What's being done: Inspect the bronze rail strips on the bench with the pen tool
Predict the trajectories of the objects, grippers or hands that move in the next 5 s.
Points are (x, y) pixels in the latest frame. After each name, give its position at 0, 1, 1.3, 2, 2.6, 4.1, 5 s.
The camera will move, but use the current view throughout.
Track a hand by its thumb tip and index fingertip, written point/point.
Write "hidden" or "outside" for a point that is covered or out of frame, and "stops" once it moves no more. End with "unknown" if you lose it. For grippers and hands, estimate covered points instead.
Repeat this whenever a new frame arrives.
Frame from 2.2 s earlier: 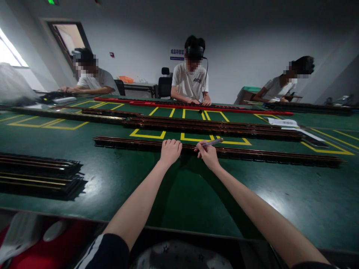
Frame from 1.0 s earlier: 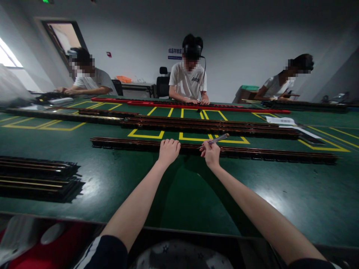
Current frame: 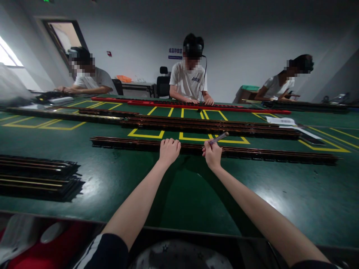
bundle of bronze rail strips: (212, 151) (204, 150) (204, 150) (204, 150) (200, 150) (197, 149) (196, 150)
gray pen tool: (216, 140) (199, 150) (210, 142) (212, 141) (207, 145) (209, 143) (213, 143)
right hand: (205, 139)/(204, 145) (188, 149)/(190, 152) (198, 141)/(198, 147) (200, 141)/(200, 146) (194, 144)/(194, 148) (196, 143)/(196, 146) (199, 141)/(198, 145)

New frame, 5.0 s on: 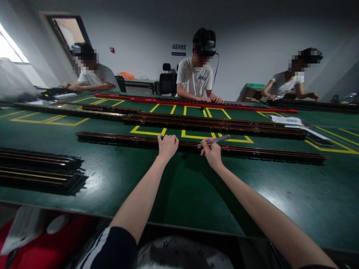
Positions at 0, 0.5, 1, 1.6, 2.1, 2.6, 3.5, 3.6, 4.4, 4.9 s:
bundle of bronze rail strips: (198, 148) (198, 148) (195, 147) (195, 148) (195, 147) (195, 148) (193, 147) stops
left hand: (176, 138)/(177, 143) (176, 138)/(177, 142) (175, 138)/(175, 143) (174, 138)/(175, 142) (175, 138)/(177, 141) (186, 142)/(187, 142) (184, 139)/(183, 144) (183, 139)/(183, 144) (180, 138)/(179, 144) (178, 138)/(178, 144)

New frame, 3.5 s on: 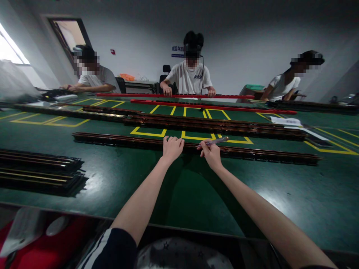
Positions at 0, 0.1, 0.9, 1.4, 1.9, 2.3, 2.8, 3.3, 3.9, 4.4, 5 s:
bundle of bronze rail strips: (193, 148) (192, 148) (191, 147) (190, 148) (190, 147) (189, 148) (189, 148) (189, 148) (189, 147) (188, 147) (185, 146)

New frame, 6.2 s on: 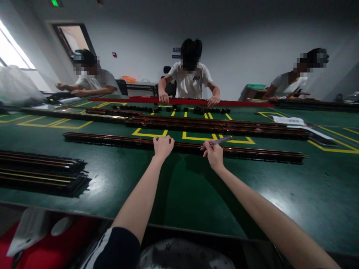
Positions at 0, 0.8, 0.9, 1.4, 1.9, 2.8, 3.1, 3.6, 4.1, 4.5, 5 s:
bundle of bronze rail strips: (181, 147) (182, 147) (182, 147) (182, 147) (182, 148) (178, 147) (177, 147) (174, 146) stops
left hand: (172, 138)/(172, 143) (183, 142)/(184, 144) (184, 143)/(184, 144) (183, 140)/(182, 145) (183, 140)/(182, 146) (178, 139)/(178, 143) (176, 138)/(176, 143) (171, 138)/(172, 144) (171, 139)/(173, 144) (171, 139)/(173, 144) (177, 140)/(178, 141)

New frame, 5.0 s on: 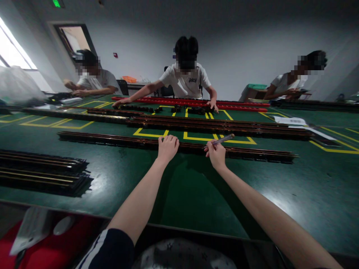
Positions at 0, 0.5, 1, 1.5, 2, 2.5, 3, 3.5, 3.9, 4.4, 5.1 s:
bundle of bronze rail strips: (174, 146) (173, 146) (172, 145) (169, 146) (168, 145) (168, 145) (165, 146) (165, 145) (166, 145) (159, 145) (158, 145)
left hand: (178, 140)/(179, 141) (185, 142)/(185, 145) (184, 141)/(183, 145) (180, 139)/(179, 145) (178, 138)/(178, 144) (176, 138)/(175, 144) (177, 139)/(178, 140) (186, 142)/(185, 145) (186, 141)/(184, 145) (181, 139)/(180, 145) (178, 139)/(178, 145)

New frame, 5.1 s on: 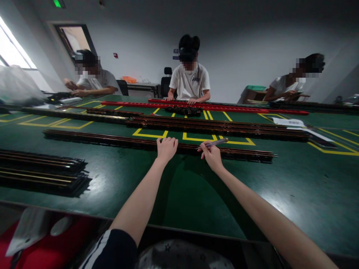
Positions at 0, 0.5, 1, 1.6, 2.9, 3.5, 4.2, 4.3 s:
bundle of bronze rail strips: (157, 145) (157, 146) (157, 145) (157, 145) (150, 144) stops
gray pen tool: (214, 144) (215, 144) (216, 143) (216, 143) (219, 143) (218, 143) (220, 143) (221, 143)
left hand: (177, 140)/(177, 145) (184, 143)/(184, 144) (184, 144)/(183, 144) (183, 140)/(181, 145) (175, 139)/(175, 144) (175, 140)/(176, 143) (185, 144)/(185, 144) (185, 144)/(184, 144)
right hand: (201, 143)/(200, 148) (202, 142)/(201, 147) (203, 142)/(202, 147) (203, 141)/(203, 146) (207, 140)/(205, 146) (205, 140)/(204, 147) (208, 140)/(207, 146) (209, 139)/(208, 146)

